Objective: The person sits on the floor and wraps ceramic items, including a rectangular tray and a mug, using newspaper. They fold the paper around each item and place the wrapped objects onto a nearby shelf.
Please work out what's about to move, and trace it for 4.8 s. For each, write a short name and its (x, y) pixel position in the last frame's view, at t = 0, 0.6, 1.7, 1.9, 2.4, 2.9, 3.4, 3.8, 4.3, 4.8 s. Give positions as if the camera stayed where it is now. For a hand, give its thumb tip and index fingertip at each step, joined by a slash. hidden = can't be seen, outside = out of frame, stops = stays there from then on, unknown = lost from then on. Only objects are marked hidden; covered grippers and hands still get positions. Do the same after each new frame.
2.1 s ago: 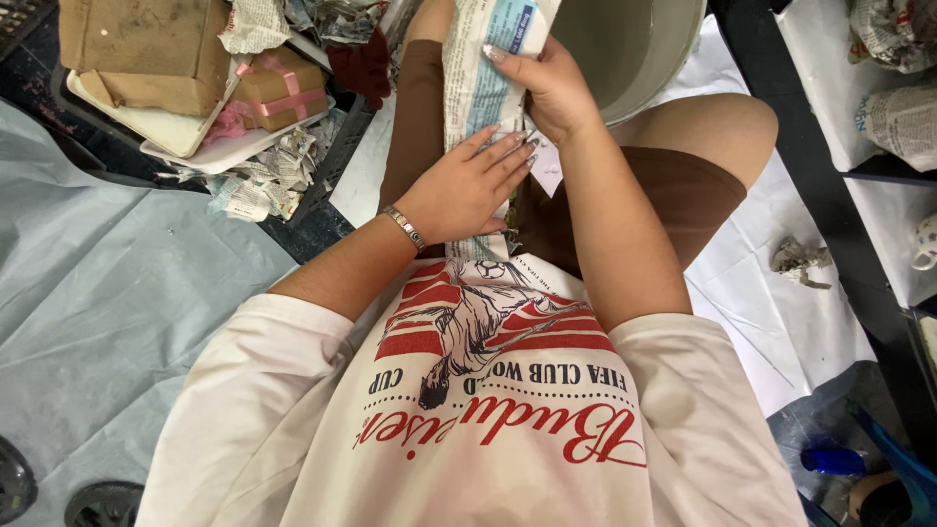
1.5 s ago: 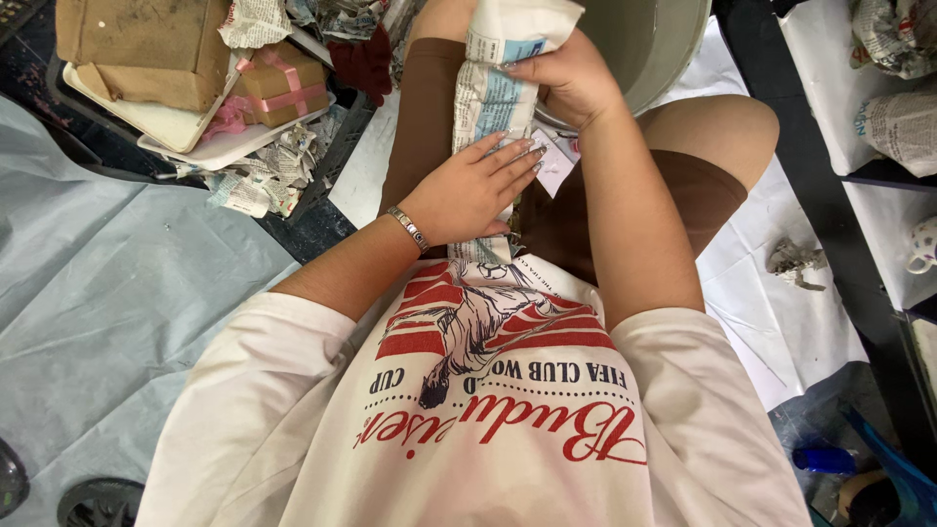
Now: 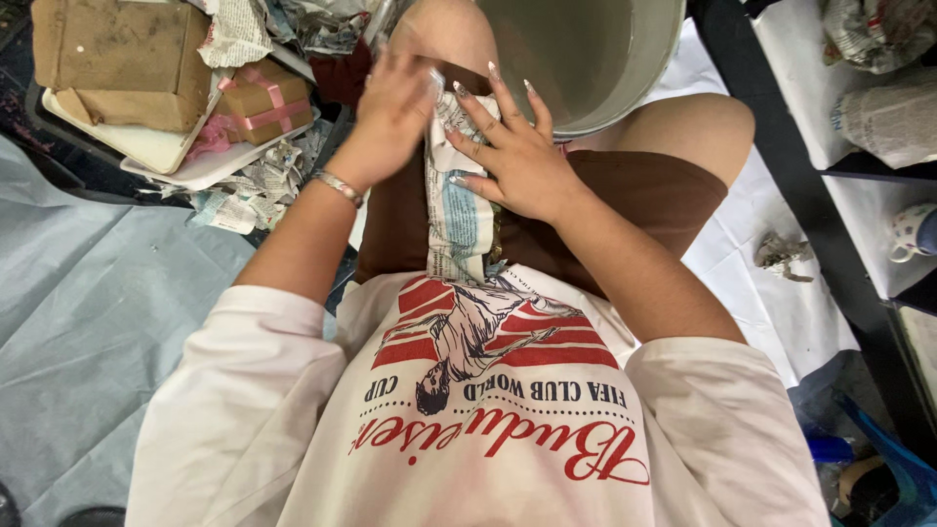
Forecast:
newspaper-wrapped rectangular tray: (463, 190) (471, 192) (481, 202) (483, 203) (484, 200) (487, 205) (486, 205) (489, 194) (476, 179) (434, 138)
left hand: (437, 92)/(441, 60) (445, 116)/(463, 110) (465, 153)/(458, 131) (465, 148)/(451, 138) (461, 142)/(455, 132) (476, 185)/(462, 138) (471, 141)/(458, 131) (468, 139)/(460, 136) (454, 175)/(462, 117) (428, 239)/(422, 188)
right hand: (466, 187)/(453, 137) (471, 194)/(464, 160) (479, 154)/(489, 96) (498, 156)/(496, 105) (479, 157)/(481, 94) (478, 165)/(470, 113) (487, 141)/(477, 103) (532, 242)/(493, 218) (505, 228)/(475, 214) (469, 189)/(462, 182)

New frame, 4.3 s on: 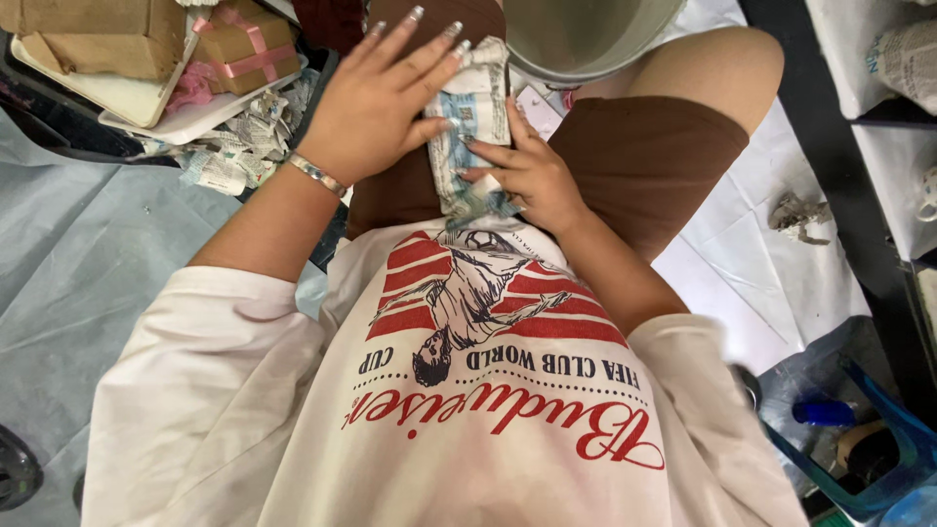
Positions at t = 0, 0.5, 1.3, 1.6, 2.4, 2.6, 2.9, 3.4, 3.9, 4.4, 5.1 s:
newspaper-wrapped rectangular tray: (471, 135) (424, 87) (428, 97) (424, 81) (419, 87) (424, 86) (417, 83) (424, 88) (431, 86) (440, 85) (446, 74)
left hand: (446, 130)/(454, 61) (420, 202)/(411, 145) (425, 205)/(412, 137) (444, 180)/(435, 131) (432, 151)/(418, 140) (432, 187)/(424, 160) (432, 178)/(432, 161) (411, 187)/(397, 159) outside (446, 44)/outside (427, 64)/(439, 34)
right hand: (505, 190)/(471, 175) (464, 146)/(456, 138) (467, 155)/(466, 132) (460, 141)/(470, 114) (463, 163)/(455, 142) (466, 159)/(459, 145) (466, 166)/(456, 137) (443, 184)/(460, 150) (426, 213)/(458, 153) (418, 190)/(457, 144) (469, 156)/(491, 132)

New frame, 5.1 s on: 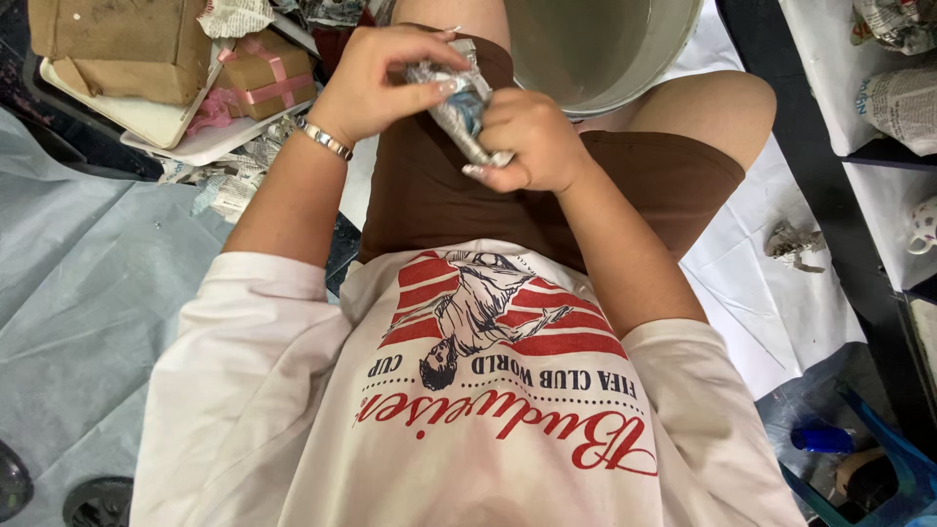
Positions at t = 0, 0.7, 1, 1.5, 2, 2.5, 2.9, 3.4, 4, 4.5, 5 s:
newspaper-wrapped rectangular tray: (460, 102) (534, 83) (545, 102) (493, 103) (451, 114) (454, 88) (497, 82) (489, 74) (509, 83) (522, 109) (519, 124)
left hand: (443, 93)/(455, 66) (488, 32)/(482, 55) (511, 55)/(507, 25) (464, 37)/(455, 47) (420, 34)/(422, 67) (401, 24)/(432, 11) (487, 65)/(476, 20) (480, 52)/(469, 30) (505, 86)/(484, 30) (499, 101)/(504, 58) (482, 199)/(494, 97)
right hand: (479, 178)/(499, 157) (626, 53)/(585, 44) (622, 69)/(592, 81) (546, 82)/(542, 65) (462, 177)/(482, 75) (473, 161)/(498, 76) (553, 147)/(507, 100) (507, 127)/(519, 98) (520, 113)/(512, 105) (522, 131)/(580, 39) (541, 110)/(558, 73)

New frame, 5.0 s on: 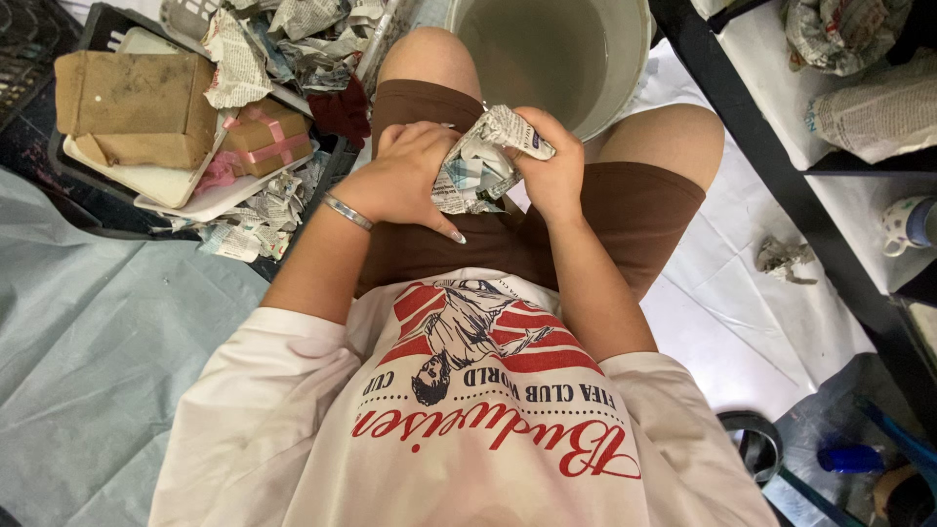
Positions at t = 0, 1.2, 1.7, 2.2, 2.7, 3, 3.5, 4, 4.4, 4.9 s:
newspaper-wrapped rectangular tray: (483, 161) (444, 176) (455, 160) (450, 172) (437, 186) (436, 189) (445, 177) (433, 177) (425, 166) (425, 147)
left hand: (455, 231)/(458, 139) (429, 161)/(428, 128) (442, 182)/(420, 103) (438, 243)/(440, 193) (431, 246)/(419, 221) (432, 241)/(419, 219) (422, 208)/(430, 162) (427, 188)/(429, 148) (407, 153)/(404, 138) (384, 76)/(386, 101)
right hand: (502, 147)/(513, 114) (467, 148)/(475, 139) (481, 131)/(489, 134) (477, 133)/(480, 132) (457, 222)/(463, 163) (471, 222)/(449, 179) (455, 209)/(441, 156) (458, 206)/(434, 150) (443, 203)/(431, 160) (427, 162)/(433, 140)

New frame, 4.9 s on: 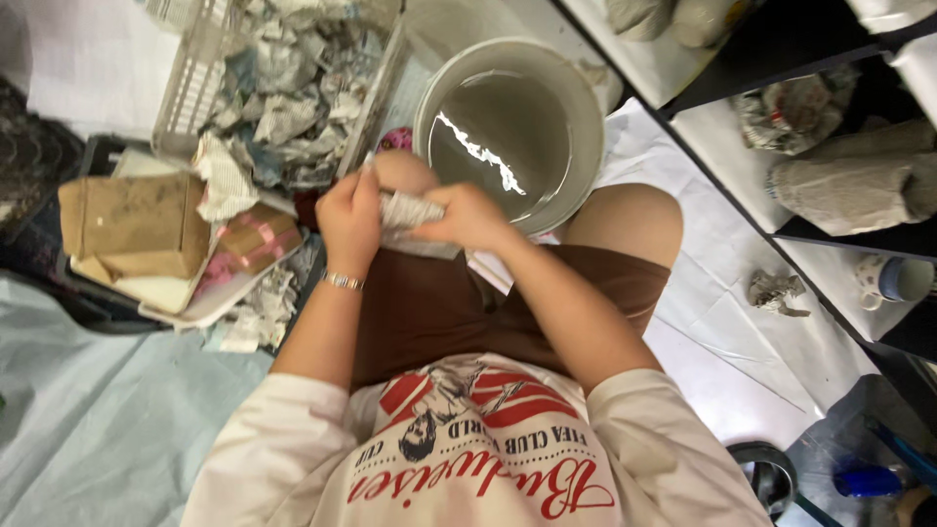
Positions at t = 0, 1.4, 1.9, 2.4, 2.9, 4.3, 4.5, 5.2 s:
newspaper-wrapped rectangular tray: (410, 222) (561, 175) (657, 158) (676, 163) (675, 150) (711, 178) (711, 179) (701, 84)
white mug with yellow duck: (703, 18) (703, 18) (703, 18) (703, 18) (703, 18) hidden (836, 3) (537, 100)
left hand: (367, 168)/(371, 186) (517, 149)/(537, 145) outside/(607, 25) outside outside (720, 36)/(725, 9) (732, 48)/(730, 27) (511, 145)/(502, 142)
right hand: (412, 237)/(417, 215) (602, 183)/(580, 155) (707, 183)/(691, 146) (732, 180)/(692, 142) (720, 170)/(686, 139) (739, 219)/(717, 184) (741, 220)/(712, 181) (710, 127)/(706, 105)

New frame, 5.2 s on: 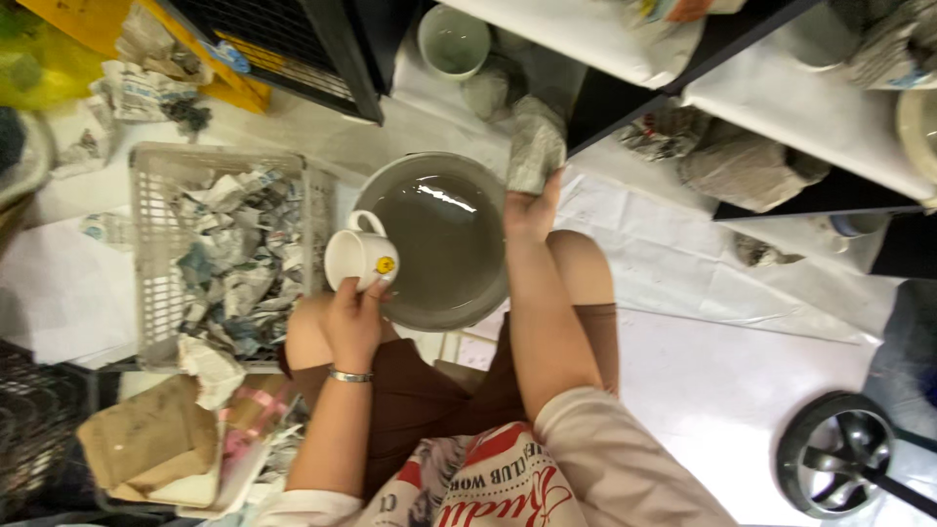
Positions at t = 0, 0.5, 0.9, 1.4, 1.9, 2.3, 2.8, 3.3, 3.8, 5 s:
newspaper-wrapped rectangular tray: (534, 143) (536, 117) (523, 91) stops
white mug with yellow duck: (362, 259) (343, 252) (356, 254) (400, 264) (458, 219) (555, 92) (556, 87) (496, 71) stops
left hand: (382, 281)/(375, 280) (358, 273)/(357, 271) (370, 272)/(370, 269) (418, 295)/(400, 299) (431, 295)/(416, 265) (414, 286)/(412, 269) (413, 281)/(412, 268) (363, 284)/(366, 272) (289, 396)/(301, 396) (325, 398)/(329, 394)
right hand: (561, 172)/(551, 154) (557, 139)/(541, 151) (544, 124)/(523, 141) (437, 233)/(435, 239) (474, 230)/(464, 233) (562, 106)/(545, 111) (587, 66)/(556, 93) (503, 143)/(507, 122) (470, 313)/(459, 306) (387, 421)/(375, 424)

